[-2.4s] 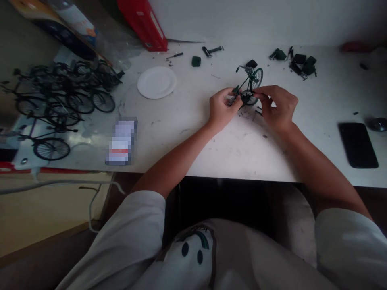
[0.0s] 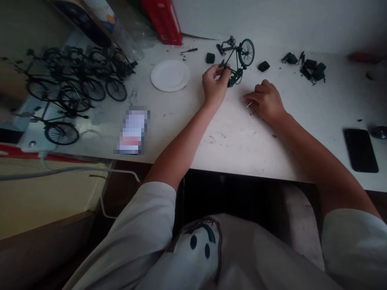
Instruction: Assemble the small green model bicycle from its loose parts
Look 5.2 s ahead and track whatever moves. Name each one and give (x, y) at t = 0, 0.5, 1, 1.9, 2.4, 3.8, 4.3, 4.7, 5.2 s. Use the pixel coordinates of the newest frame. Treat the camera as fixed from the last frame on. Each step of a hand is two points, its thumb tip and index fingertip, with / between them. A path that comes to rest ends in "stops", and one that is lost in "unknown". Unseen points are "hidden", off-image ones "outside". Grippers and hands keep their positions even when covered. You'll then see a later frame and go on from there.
small green model bicycle: (235, 62) (239, 61) (250, 61) (275, 86) (273, 86) (270, 90) (271, 90) (271, 91) (266, 97)
left hand: (230, 63)/(228, 72) (234, 62)/(232, 69) (245, 65)/(241, 66) (266, 99)/(266, 95) (267, 100)/(267, 97) (268, 101)/(267, 98) (270, 102)/(267, 99) (272, 103)/(268, 101) (264, 100)/(261, 102)
right hand: (246, 99)/(244, 98) (244, 99)/(242, 102) (238, 96)/(242, 99) (275, 95)/(270, 94) (272, 97)/(267, 95) (270, 95)/(266, 97) (272, 96)/(268, 98) (273, 97)/(268, 97) (265, 98)/(262, 100)

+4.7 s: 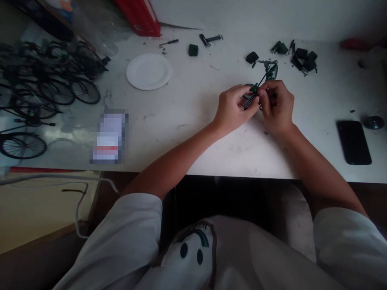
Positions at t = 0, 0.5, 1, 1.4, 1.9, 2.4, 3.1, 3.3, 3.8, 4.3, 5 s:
small green model bicycle: (259, 84) (255, 90) (254, 89) (253, 87) (245, 71) (243, 72) (252, 75) (252, 72) (249, 68) (262, 85) (262, 87)
left hand: (261, 97)/(257, 95) (254, 94)/(251, 97) (254, 94)/(251, 99) (252, 90)/(248, 93) (245, 67)/(233, 76) (235, 65)/(230, 79) (246, 68)/(240, 75) (244, 67)/(239, 75) (244, 71)/(241, 75) (262, 99)/(260, 98) (262, 96)/(260, 99)
right hand: (261, 91)/(257, 91) (254, 92)/(252, 94) (252, 94)/(249, 96) (251, 96)/(246, 94) (260, 93)/(262, 97) (259, 98)/(252, 105) (254, 99)/(251, 102) (253, 100)/(251, 100) (265, 91)/(263, 94) (267, 89)/(257, 90) (262, 95)/(256, 92)

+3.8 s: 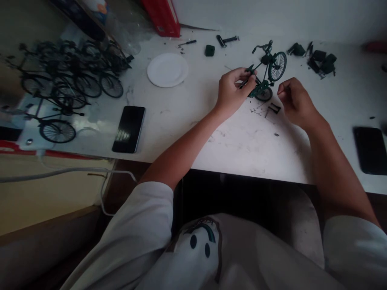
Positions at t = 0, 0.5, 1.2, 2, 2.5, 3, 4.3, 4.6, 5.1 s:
small green model bicycle: (265, 70) (278, 87) (278, 89) (276, 88) (275, 89) (272, 86) (269, 86) stops
left hand: (260, 73)/(256, 76) (276, 101)/(274, 100) (276, 98)/(274, 101) (274, 98)/(271, 102) (273, 97)/(271, 98) (267, 91)/(265, 92) (266, 91)/(263, 92) (264, 91)/(263, 93) (266, 95)/(266, 96)
right hand: (281, 93)/(277, 96) (283, 91)/(272, 92) stops

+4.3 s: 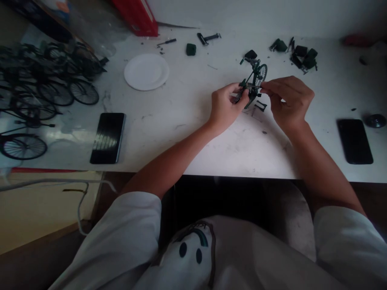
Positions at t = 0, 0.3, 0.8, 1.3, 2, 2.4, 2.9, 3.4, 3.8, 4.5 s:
small green model bicycle: (252, 83) (250, 82) (251, 84) (249, 82) (253, 73) (254, 74) (253, 76) (254, 76) (252, 76) (249, 63)
small black screwdriver: (268, 89) (265, 89) (268, 92) (265, 93) (268, 92) (263, 94) (268, 97) (267, 95) (264, 100) (276, 81)
left hand: (249, 88)/(247, 90) (247, 88)/(247, 90) (250, 92)/(251, 93) (246, 89)/(248, 90) (248, 91)/(252, 86) (249, 93)/(254, 86) (248, 93)/(252, 87) (248, 94)/(253, 85) (248, 91)/(248, 87) (246, 72)/(240, 71)
right hand: (263, 89)/(257, 88) (259, 91)/(254, 89) (259, 89)/(270, 102) (258, 92)/(259, 94) (259, 86)/(262, 99) (264, 77)/(267, 103) (258, 87)/(253, 105) (259, 82)/(261, 100) (255, 85)/(250, 104) (275, 70)/(266, 92)

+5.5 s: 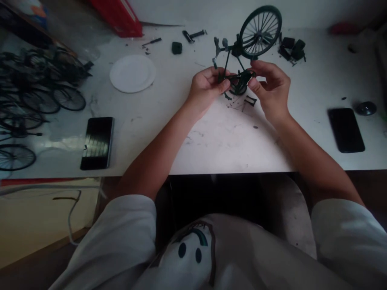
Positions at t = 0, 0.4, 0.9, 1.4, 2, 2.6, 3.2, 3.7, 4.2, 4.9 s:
small green model bicycle: (241, 58) (243, 60) (232, 57) (239, 55) (232, 61) (231, 68) (223, 63) (222, 62) (223, 65) (210, 63)
left hand: (235, 80)/(228, 74) (237, 84)/(228, 76) (234, 80)/(230, 75) (233, 83)/(226, 79) (240, 82)/(233, 72) (246, 80)/(240, 88) (241, 74)/(233, 86) (235, 79)/(229, 86) (235, 82)/(231, 82) (223, 76)/(215, 80)
right hand: (249, 84)/(250, 65) (247, 83)/(247, 75) (239, 78)/(243, 78) (245, 73)/(248, 80) (239, 84)/(241, 87) (242, 84)/(240, 83) (237, 89)/(238, 77) (237, 93)/(236, 87) (234, 96)/(231, 95) (235, 96)/(233, 86)

